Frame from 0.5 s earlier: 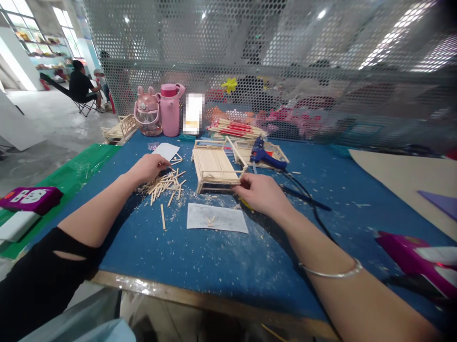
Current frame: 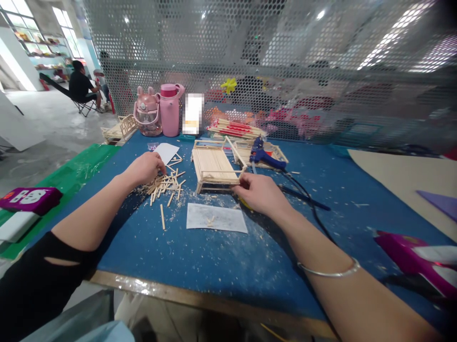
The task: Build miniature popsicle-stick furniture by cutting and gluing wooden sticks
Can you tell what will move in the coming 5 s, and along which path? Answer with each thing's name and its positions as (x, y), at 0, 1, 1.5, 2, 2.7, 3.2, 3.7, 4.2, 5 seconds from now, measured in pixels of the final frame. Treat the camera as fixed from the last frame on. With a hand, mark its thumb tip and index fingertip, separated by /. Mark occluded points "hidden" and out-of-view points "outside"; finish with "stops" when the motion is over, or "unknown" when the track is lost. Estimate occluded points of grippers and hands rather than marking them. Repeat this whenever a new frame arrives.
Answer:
scissors with red and yellow handles: (245, 202) (245, 202) (250, 183) (252, 183) (252, 183) (252, 188) (271, 213) (257, 183) (268, 189)
small wooden stick: hidden hidden (243, 209) (224, 201) (226, 206) (226, 203) (227, 200) stops
left hand: (159, 168)/(167, 173) (176, 151)/(174, 162) (250, 211)/(247, 221) (233, 204)/(227, 206) (231, 206)/(228, 210) (220, 192)/(214, 210) (227, 203)/(226, 206) (222, 196)/(229, 194) (217, 198)/(226, 199)
right hand: (235, 186)/(237, 190) (260, 187)/(263, 187) (250, 191)/(258, 186) (272, 170)/(273, 159) (259, 177)/(257, 175) (258, 204)/(258, 188) (277, 232)/(267, 213) (232, 196)/(240, 180) (236, 202)/(243, 183)

